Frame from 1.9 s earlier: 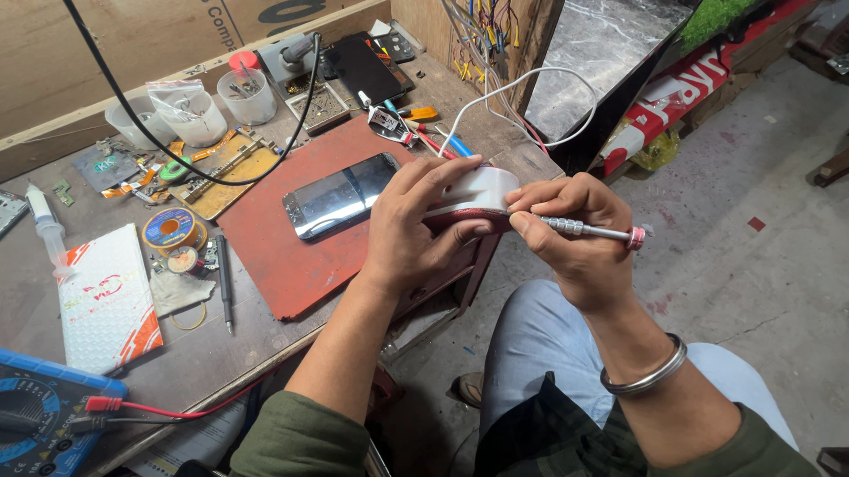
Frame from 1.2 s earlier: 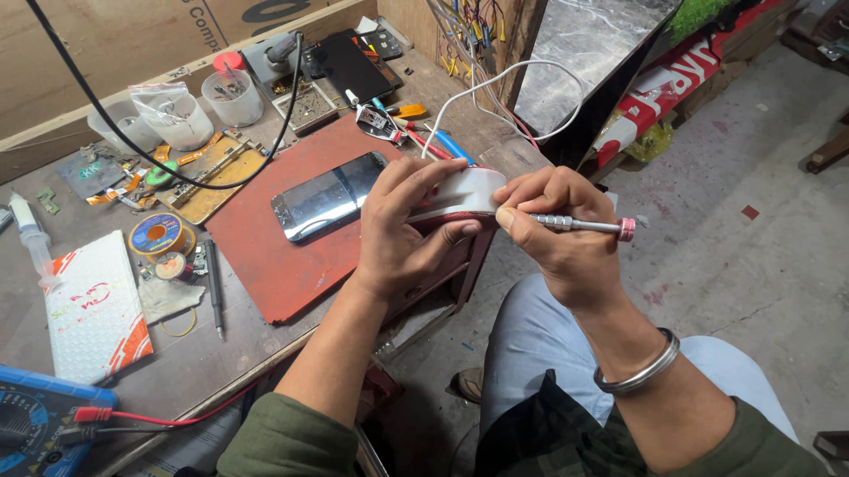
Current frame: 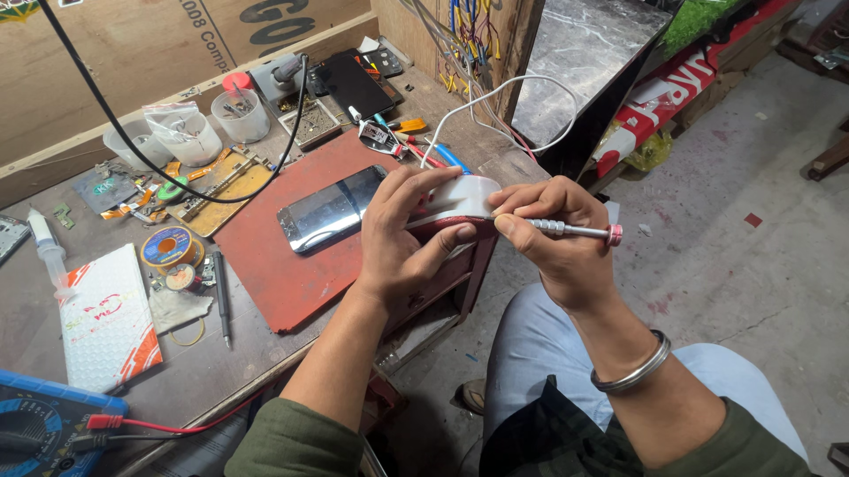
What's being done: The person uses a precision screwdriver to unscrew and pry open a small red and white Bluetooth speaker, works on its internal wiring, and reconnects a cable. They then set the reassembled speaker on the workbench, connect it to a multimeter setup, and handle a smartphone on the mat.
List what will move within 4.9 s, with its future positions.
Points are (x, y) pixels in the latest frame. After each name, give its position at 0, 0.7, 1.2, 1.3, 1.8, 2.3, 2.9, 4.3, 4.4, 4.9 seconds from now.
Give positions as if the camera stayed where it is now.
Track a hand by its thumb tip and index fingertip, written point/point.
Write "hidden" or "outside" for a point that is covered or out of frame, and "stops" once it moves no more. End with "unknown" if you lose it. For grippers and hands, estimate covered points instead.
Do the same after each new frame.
red and white Bluetooth speaker: (455, 204) (457, 209) (457, 208) (455, 208) (452, 209) (447, 207) (442, 206) (434, 199) stops
silver precision screwdriver with pink cap: (558, 229) (562, 236) (559, 239) (552, 234) (606, 210) (514, 231) (522, 232) (532, 225) stops
left hand: (478, 237)/(453, 171) (481, 240)/(457, 174) (479, 239)/(457, 176) (477, 239)/(454, 176) (468, 235)/(448, 176) (464, 233)/(442, 160) (442, 227)/(434, 171) (437, 213)/(420, 167) stops
right hand: (506, 222)/(528, 221) (507, 230)/(533, 231) (505, 237)/(535, 234) (500, 237)/(531, 233) (566, 209)/(572, 157) (458, 233)/(468, 167) (463, 238)/(468, 162) (480, 223)/(487, 213) stops

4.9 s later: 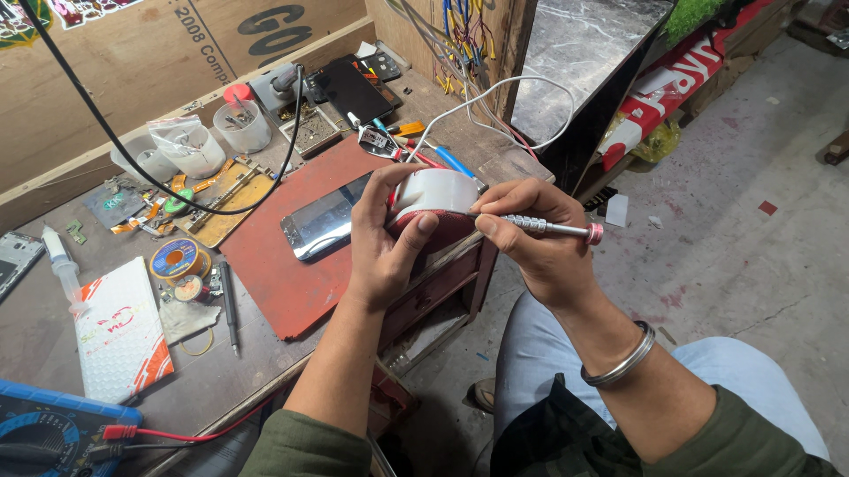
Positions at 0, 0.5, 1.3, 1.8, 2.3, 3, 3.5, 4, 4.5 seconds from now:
silver precision screwdriver with pink cap: (537, 225) (541, 229) (547, 242) (540, 234) (542, 241) (533, 228) (526, 239) (522, 195) (488, 217)
left hand: (436, 217)/(420, 170) (442, 225)/(424, 173) (450, 228)/(430, 180) (443, 217)/(419, 172) (451, 221)/(424, 175) (426, 209)/(412, 170) (425, 210)/(412, 172) (425, 203)/(414, 163) (427, 196)/(424, 162)
right hand: (485, 222)/(493, 216) (487, 226)/(498, 222) (495, 234)/(515, 240) (492, 228)/(507, 225) (497, 233)/(513, 236) (491, 217)/(499, 217) (481, 225)/(495, 229) (475, 183)/(475, 161) (438, 201)/(466, 190)

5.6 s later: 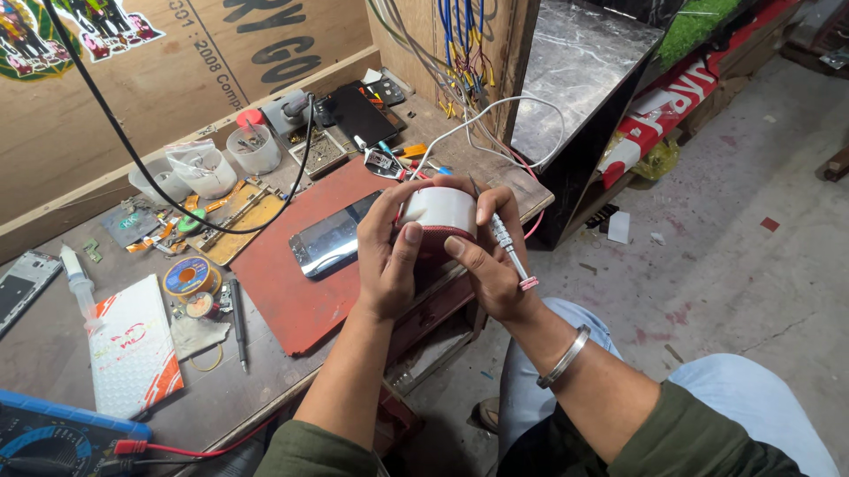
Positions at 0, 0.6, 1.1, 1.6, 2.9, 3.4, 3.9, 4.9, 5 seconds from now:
red and white Bluetooth speaker: (436, 217) (430, 210) (428, 214) (437, 209) (465, 210) (462, 208) (463, 211) stops
silver precision screwdriver with pink cap: (505, 241) (501, 238) (513, 234) (515, 221) (560, 216) (568, 230) (571, 215) stops
left hand: (419, 225)/(426, 184) (418, 213)/(417, 175) (399, 208)/(409, 175) (429, 217)/(423, 172) (489, 241)/(452, 177) (485, 232)/(450, 188) (494, 252)/(451, 189) (497, 256)/(458, 193) (497, 255)/(459, 195)
right hand: (452, 247)/(483, 217) (449, 220)/(478, 211) (445, 231)/(485, 214) (460, 213)/(488, 200) (523, 193)/(534, 187) (519, 221)/(528, 215) (525, 215)/(533, 203) (530, 221)/(535, 209) (530, 222)/(535, 211)

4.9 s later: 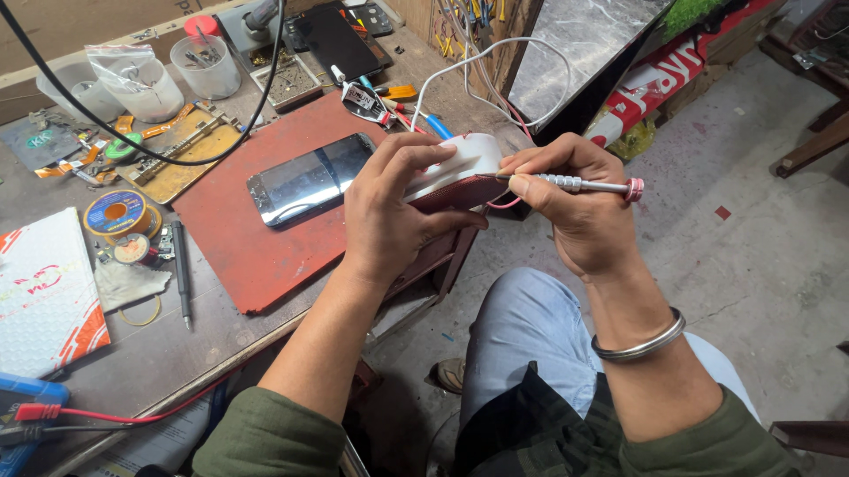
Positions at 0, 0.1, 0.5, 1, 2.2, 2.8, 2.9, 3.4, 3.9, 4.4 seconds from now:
silver precision screwdriver with pink cap: (570, 184) (572, 186) (575, 194) (568, 195) (571, 194) (575, 196) (572, 201) (558, 227) (558, 214) (563, 216)
left hand: (482, 220)/(448, 146) (482, 219)/(449, 148) (480, 215)/(453, 153) (473, 214)/(447, 150) (478, 215)/(449, 152) (478, 210)/(452, 164) (477, 209)/(451, 166) (471, 209)/(435, 173) stops
right hand: (522, 185)/(529, 172) (522, 186)/(529, 174) (522, 197)/(536, 190) (516, 194)/(531, 188) (523, 187)/(536, 185) (523, 188)/(539, 192) (522, 188)/(536, 195) (511, 208)/(537, 216) (513, 197)/(524, 201) (515, 200)/(524, 204)

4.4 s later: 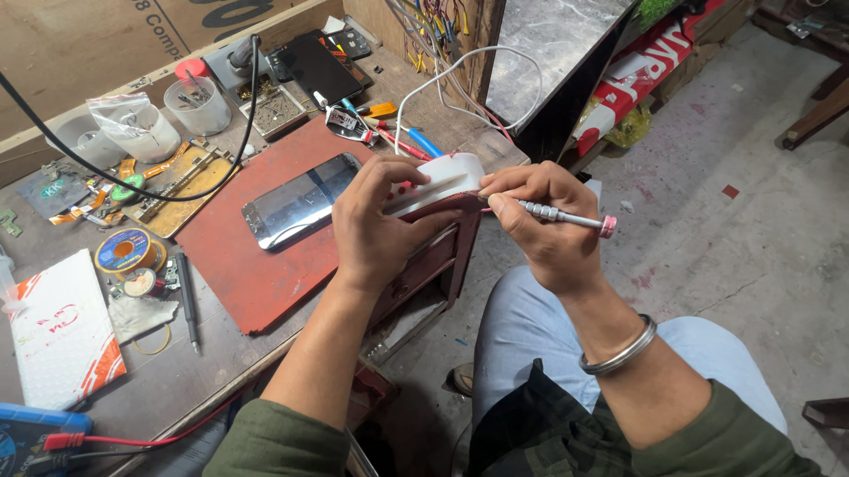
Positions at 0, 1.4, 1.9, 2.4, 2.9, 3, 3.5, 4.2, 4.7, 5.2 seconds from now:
silver precision screwdriver with pink cap: (548, 213) (536, 225) (532, 224) (535, 228) (516, 238) (514, 239) (540, 230) (550, 212) (521, 199) (509, 195)
left hand: (460, 212)/(418, 180) (443, 209)/(404, 167) (449, 210)/(410, 167) (460, 219)/(421, 168) (459, 214)/(412, 174) (459, 214)/(412, 176) (452, 219)/(414, 170) (445, 219)/(399, 178) (457, 212)/(433, 170) (450, 200)/(440, 145)
right hand: (500, 202)/(509, 205) (493, 209)/(502, 212) (485, 209)/(499, 210) (491, 209)/(501, 216) (484, 212)/(498, 211) (483, 214)/(497, 213) (505, 210)/(507, 217) (514, 185)/(504, 171) (470, 203)/(491, 171) (463, 194)/(484, 167)

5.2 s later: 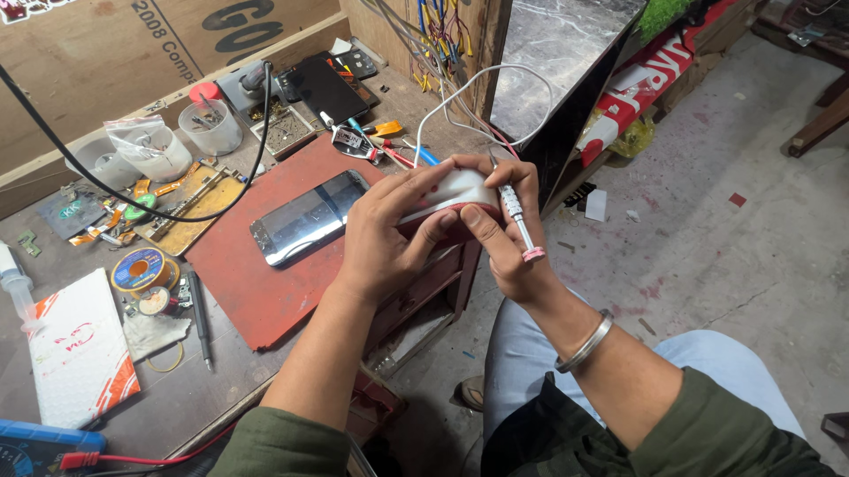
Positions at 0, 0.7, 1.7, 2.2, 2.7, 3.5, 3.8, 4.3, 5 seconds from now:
silver precision screwdriver with pink cap: (515, 209) (505, 211) (529, 222) (517, 213) (526, 234) (523, 230) (607, 205) (564, 220) (556, 269)
left hand: (457, 215)/(446, 162) (449, 207)/(437, 165) (457, 217)/(442, 170) (428, 193)/(421, 150) (446, 226)/(436, 163) (452, 228)/(440, 162) (457, 231)/(445, 164) (461, 239)/(452, 170) (466, 240)/(450, 168)
right hand: (470, 209)/(490, 182) (461, 204)/(483, 185) (485, 219)/(508, 197) (460, 213)/(491, 185) (460, 233)/(503, 207) (458, 234)/(497, 202) (586, 175)/(540, 167) (519, 232)/(520, 217) (504, 254)/(505, 243)

